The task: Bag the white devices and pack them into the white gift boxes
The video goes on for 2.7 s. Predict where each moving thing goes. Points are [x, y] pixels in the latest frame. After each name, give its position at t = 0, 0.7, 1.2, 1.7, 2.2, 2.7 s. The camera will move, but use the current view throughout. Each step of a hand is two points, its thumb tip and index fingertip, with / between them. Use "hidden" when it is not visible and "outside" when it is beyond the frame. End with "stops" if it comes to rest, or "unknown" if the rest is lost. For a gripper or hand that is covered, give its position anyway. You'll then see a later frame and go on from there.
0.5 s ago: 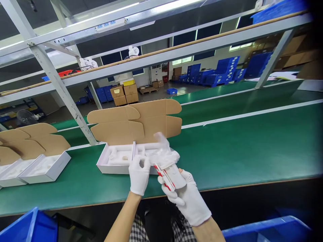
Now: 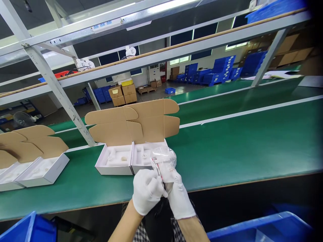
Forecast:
white device with black cord: [165, 168] [158, 167] [152, 166] [157, 122] [153, 148] [151, 150]
clear plastic bag: [164, 161] [158, 163] [157, 173] [155, 116] [153, 148] [151, 150]
left hand: [155, 177]/[157, 182] [154, 171]/[155, 164] [152, 160]/[156, 156] [143, 149]/[163, 152] [155, 171]/[169, 171] [143, 163]/[151, 167]
right hand: [171, 166]/[161, 172] [158, 170]/[166, 157] [177, 192]/[176, 197] [150, 137]/[156, 110] [155, 150]/[149, 143] [160, 153]/[148, 146]

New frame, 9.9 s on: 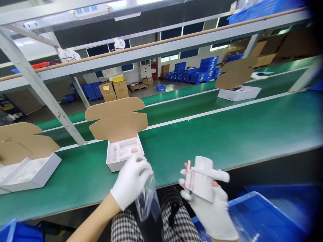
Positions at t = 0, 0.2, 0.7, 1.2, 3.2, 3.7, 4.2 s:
white device with black cord: [203, 178] [187, 206] [163, 190] [161, 182] [145, 186] [138, 177] hidden
clear plastic bag: [146, 196] [154, 167] [145, 175] [153, 157] [144, 182] [145, 185] hidden
left hand: [152, 170]/[152, 177] [153, 154]/[153, 157] [156, 176]/[155, 173] [137, 176]/[142, 172] [140, 171]/[155, 172] [148, 185]/[150, 170] [121, 154]/[140, 156]
right hand: [206, 178]/[184, 166] [204, 215]/[173, 198] [166, 199]/[160, 177] [167, 180]/[156, 176] [157, 182]/[151, 176] [165, 204]/[157, 184] unknown

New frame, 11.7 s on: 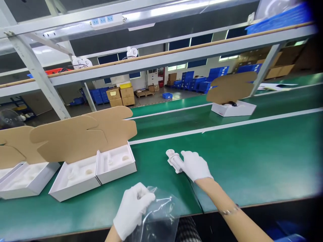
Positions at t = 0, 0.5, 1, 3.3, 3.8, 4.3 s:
white device with black cord: [175, 161] [175, 163] [175, 163] hidden hidden [179, 241]
clear plastic bag: [158, 216] [160, 213] [158, 193] [169, 211] [171, 218] [162, 199]
left hand: [152, 194]/[146, 201] [155, 189]/[152, 194] [142, 179]/[142, 179] [168, 197]/[166, 198] [170, 195]/[168, 205] [172, 204]/[171, 209]
right hand: [173, 157]/[175, 160] [169, 172]/[175, 184] [186, 231]/[167, 215] unknown

